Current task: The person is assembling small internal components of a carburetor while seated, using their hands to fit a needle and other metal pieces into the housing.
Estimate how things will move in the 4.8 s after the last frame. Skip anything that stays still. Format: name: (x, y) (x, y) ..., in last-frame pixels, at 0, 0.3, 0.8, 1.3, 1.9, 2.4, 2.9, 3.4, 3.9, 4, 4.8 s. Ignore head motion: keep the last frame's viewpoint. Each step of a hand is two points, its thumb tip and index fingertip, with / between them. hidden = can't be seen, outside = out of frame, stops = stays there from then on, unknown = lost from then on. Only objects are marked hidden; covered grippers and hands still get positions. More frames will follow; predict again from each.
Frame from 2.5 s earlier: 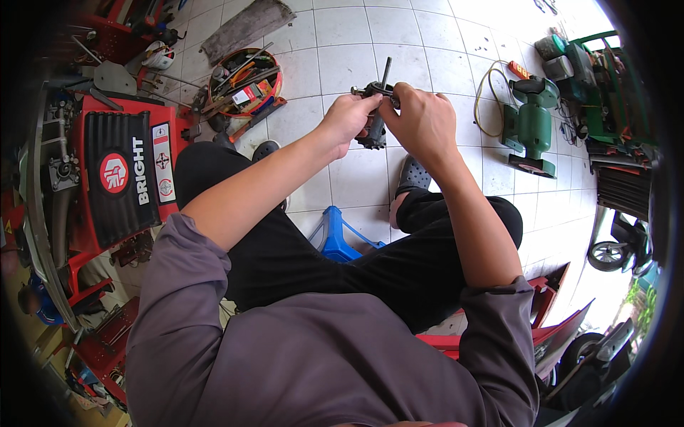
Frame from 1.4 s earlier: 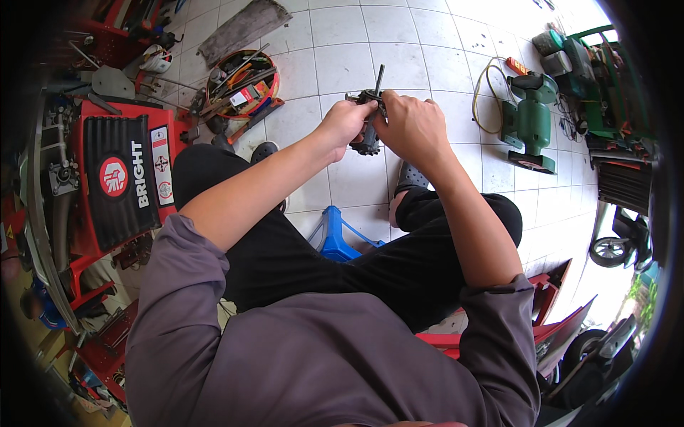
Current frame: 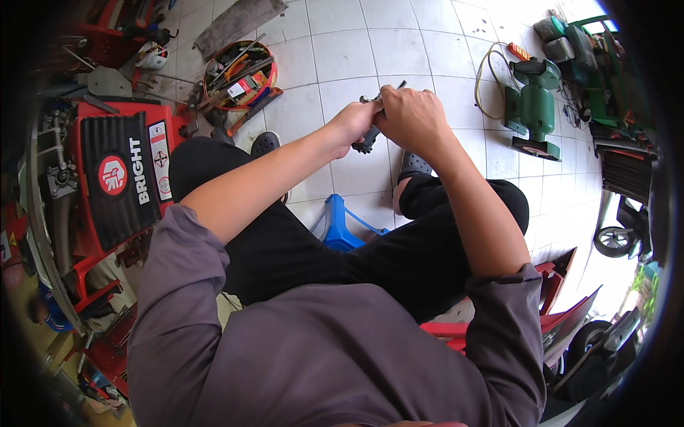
dark metal carburetor assembly with protruding rod: (374, 120) (377, 130) (371, 90) (368, 86) (365, 81) (365, 81) (367, 81) (371, 80) (377, 63) (377, 63) (369, 70)
left hand: (385, 103)/(382, 122) (386, 98)/(387, 126) (367, 72)/(372, 83) (363, 67)/(372, 80) (365, 63)/(373, 78) (362, 63)/(371, 78) (362, 62)/(369, 75) (368, 64)/(375, 76) (386, 69)/(385, 68) (384, 68)/(384, 65) (377, 69)/(377, 68)
right hand: (385, 115)/(395, 111) (389, 114)/(396, 107) (380, 85)/(392, 78) (380, 79)/(396, 73) (382, 74)/(399, 77) (379, 71)/(398, 79) (378, 76)/(394, 72) (379, 67)/(397, 72) (382, 59)/(404, 70) (381, 60)/(403, 70) (384, 69)/(394, 63)

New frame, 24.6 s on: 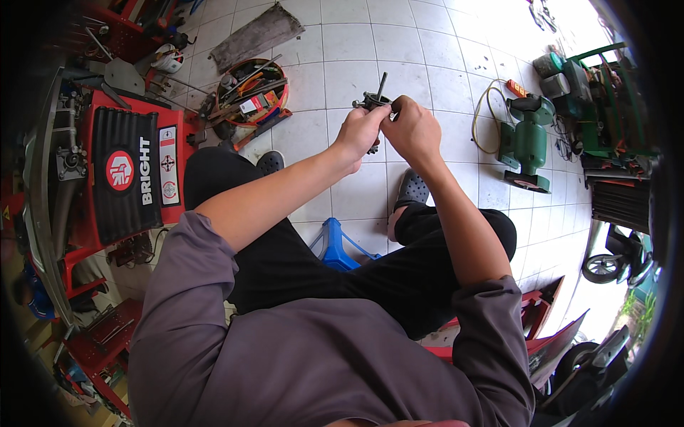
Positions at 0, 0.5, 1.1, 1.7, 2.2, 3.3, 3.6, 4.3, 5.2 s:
dark metal carburetor assembly with protruding rod: (376, 114) (378, 112) (377, 112) (377, 109) (381, 109) (376, 111) (376, 109) (390, 94) (385, 98)
left hand: (387, 106)/(385, 122) (388, 103)/(391, 116) (386, 101)/(388, 115) (386, 100)/(390, 110) (389, 104)/(395, 110) (386, 99)/(391, 111) (384, 97)/(388, 110) (401, 104)/(403, 98) (392, 93)/(389, 98)
right hand: (388, 114)/(397, 115) (388, 109)/(398, 115) (384, 110)/(396, 115) (386, 105)/(397, 110) (390, 104)/(400, 111) (386, 105)/(397, 112) (385, 106)/(397, 108) (378, 104)/(388, 91) (380, 104)/(386, 95)

